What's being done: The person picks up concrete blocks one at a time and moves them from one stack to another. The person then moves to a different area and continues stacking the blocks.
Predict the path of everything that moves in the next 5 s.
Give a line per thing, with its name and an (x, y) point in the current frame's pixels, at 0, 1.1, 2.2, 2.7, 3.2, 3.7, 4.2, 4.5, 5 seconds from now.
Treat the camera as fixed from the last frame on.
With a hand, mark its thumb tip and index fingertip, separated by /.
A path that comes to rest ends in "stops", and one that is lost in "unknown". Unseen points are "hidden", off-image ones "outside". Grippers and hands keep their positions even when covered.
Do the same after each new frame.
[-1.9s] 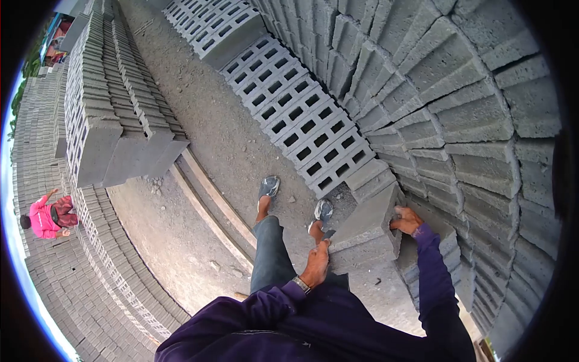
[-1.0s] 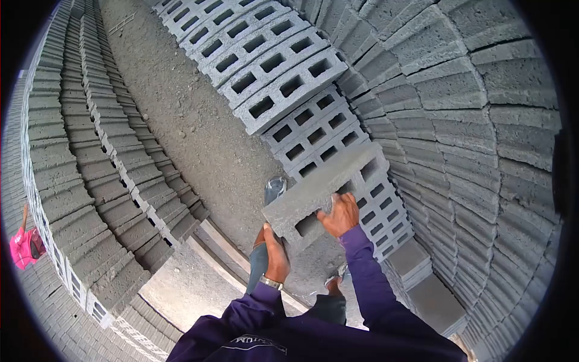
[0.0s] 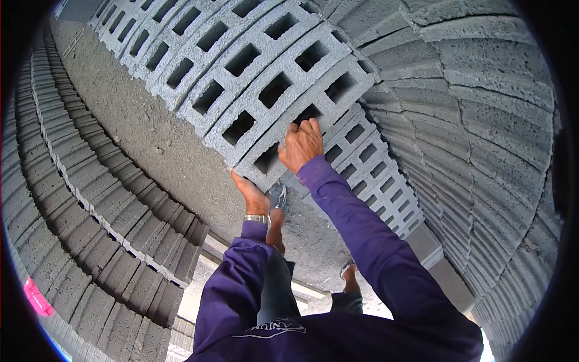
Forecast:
gray hollow concrete block: (451, 282) (451, 282) (442, 292) (424, 317) (375, 300) (342, 285) (302, 257) (326, 182) (331, 151)
left hand: (231, 168)/(248, 154) (329, 242)/(325, 251) (471, 312)/(473, 297) (455, 330)/(448, 318) (409, 335)/(396, 323) (357, 346)/(344, 330) (275, 322)/(277, 309) (284, 239)/(283, 232) (289, 199)/(291, 192)
right hand: (284, 146)/(294, 132) (398, 301)/(393, 300) (428, 296)/(429, 293) (420, 326)/(419, 320) (376, 310)/(367, 305) (346, 273)/(350, 247) (309, 245)/(317, 231) (337, 172)/(349, 157) (344, 140)/(354, 127)

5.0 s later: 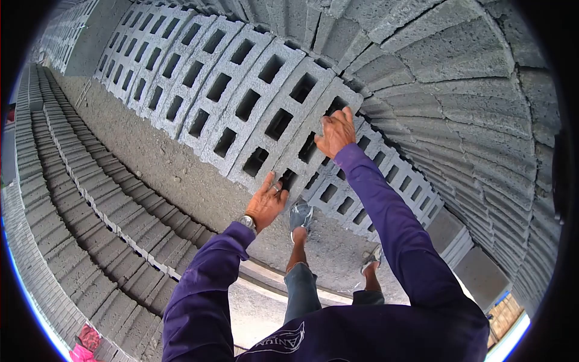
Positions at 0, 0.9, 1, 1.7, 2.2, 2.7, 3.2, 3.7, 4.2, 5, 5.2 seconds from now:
gray hollow concrete block: (481, 275) (481, 275) (481, 275) (482, 281) (473, 274) (437, 309) (375, 266) (347, 248) (337, 215) (340, 162) (340, 165)
left hand: (280, 197)/(281, 191) (369, 265)/(360, 252) (405, 282)/(397, 270) (512, 289)/(508, 277) (506, 296)/(503, 284) (479, 322)/(478, 299) (425, 325)/(424, 303) (361, 331)/(372, 308) (315, 286)/(332, 275) (314, 219)/(331, 207) (315, 221)/(331, 208)
right hand: (320, 135)/(325, 121) (387, 277)/(386, 279) (418, 299)/(411, 301) (479, 316)/(476, 306) (470, 299)/(470, 291) (451, 324)/(449, 314) (401, 296)/(389, 290) (361, 240)/(364, 214) (350, 208)/(358, 189) (350, 153)/(356, 138) (350, 153)/(359, 136)

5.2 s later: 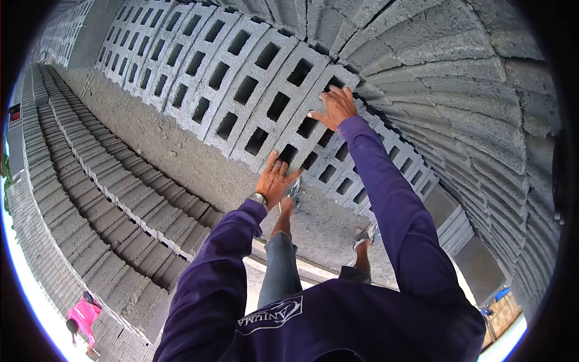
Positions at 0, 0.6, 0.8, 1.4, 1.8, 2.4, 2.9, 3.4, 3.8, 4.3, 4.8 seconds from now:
gray hollow concrete block: (479, 269) (479, 269) (479, 269) (477, 270) (449, 296) (397, 269) (336, 246) (337, 209) (335, 147) stops
left hand: (283, 182)/(300, 169) (397, 263)/(398, 252) (447, 275)/(449, 267) (505, 292)/(504, 278) (480, 314)/(476, 300) (401, 320)/(406, 303) (348, 308)/(348, 293) (311, 273)/(316, 263) (306, 195)/(306, 191) (319, 225)/(318, 212) (376, 278)/(369, 274)
right hand: (315, 113)/(323, 96) (438, 293)/(429, 288) (469, 310)/(464, 300) (475, 292)/(477, 284) (455, 312)/(456, 303) (402, 288)/(391, 282) (339, 236)/(338, 215) (346, 201)/(354, 183) (342, 140)/(351, 129) (353, 212)/(361, 202) (429, 274)/(429, 272)

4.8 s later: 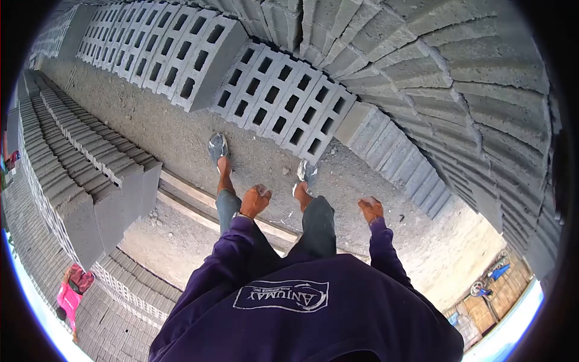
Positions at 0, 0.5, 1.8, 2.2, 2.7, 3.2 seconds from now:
left hand: (270, 192)/(264, 188) (293, 219)/(288, 216) (303, 265)/(303, 261) (301, 285)/(303, 284) (305, 274)/(306, 270) (306, 273)/(307, 269)
right hand: (359, 201)/(361, 200) (357, 253)/(357, 252) unknown

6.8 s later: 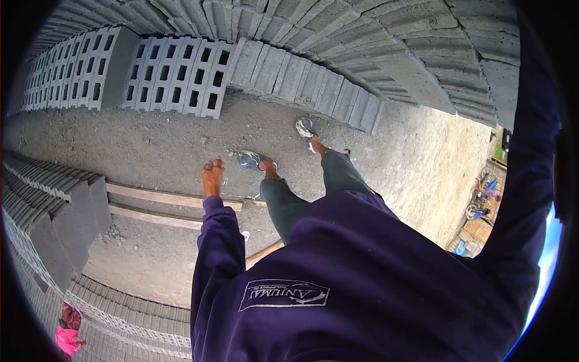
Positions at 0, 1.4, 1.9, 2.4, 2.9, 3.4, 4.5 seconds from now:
gray hollow concrete block: (238, 62) (238, 62) (238, 62) (238, 62) (238, 62) (238, 62) (234, 108)

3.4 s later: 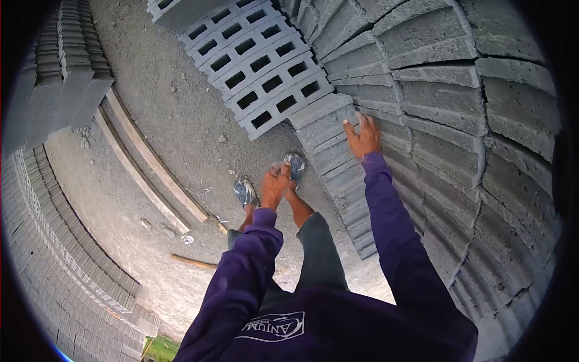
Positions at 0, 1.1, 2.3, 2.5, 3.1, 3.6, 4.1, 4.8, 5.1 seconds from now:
gray hollow concrete block: (321, 111) (275, 146) (300, 129) (301, 127) stops
gray hollow concrete block: (328, 129) (328, 129) (328, 129) (328, 129) (331, 144) (313, 157) (292, 165) (297, 160) (311, 148)
left hand: (287, 166)/(288, 169) (230, 155)/(235, 161) (243, 137)/(258, 135) (243, 138)/(257, 135) (260, 165)/(270, 173) (268, 167)/(277, 165) (240, 173)/(249, 173) (241, 175)/(256, 171) (254, 162)/(266, 158)
right hand: (345, 125)/(355, 116) (280, 145)/(289, 134) (284, 135)/(292, 128) (283, 135)/(290, 128) (350, 130)/(367, 131) (316, 169)/(330, 162) (288, 173)/(300, 162) (279, 176)/(289, 166) (294, 161)/(302, 154)

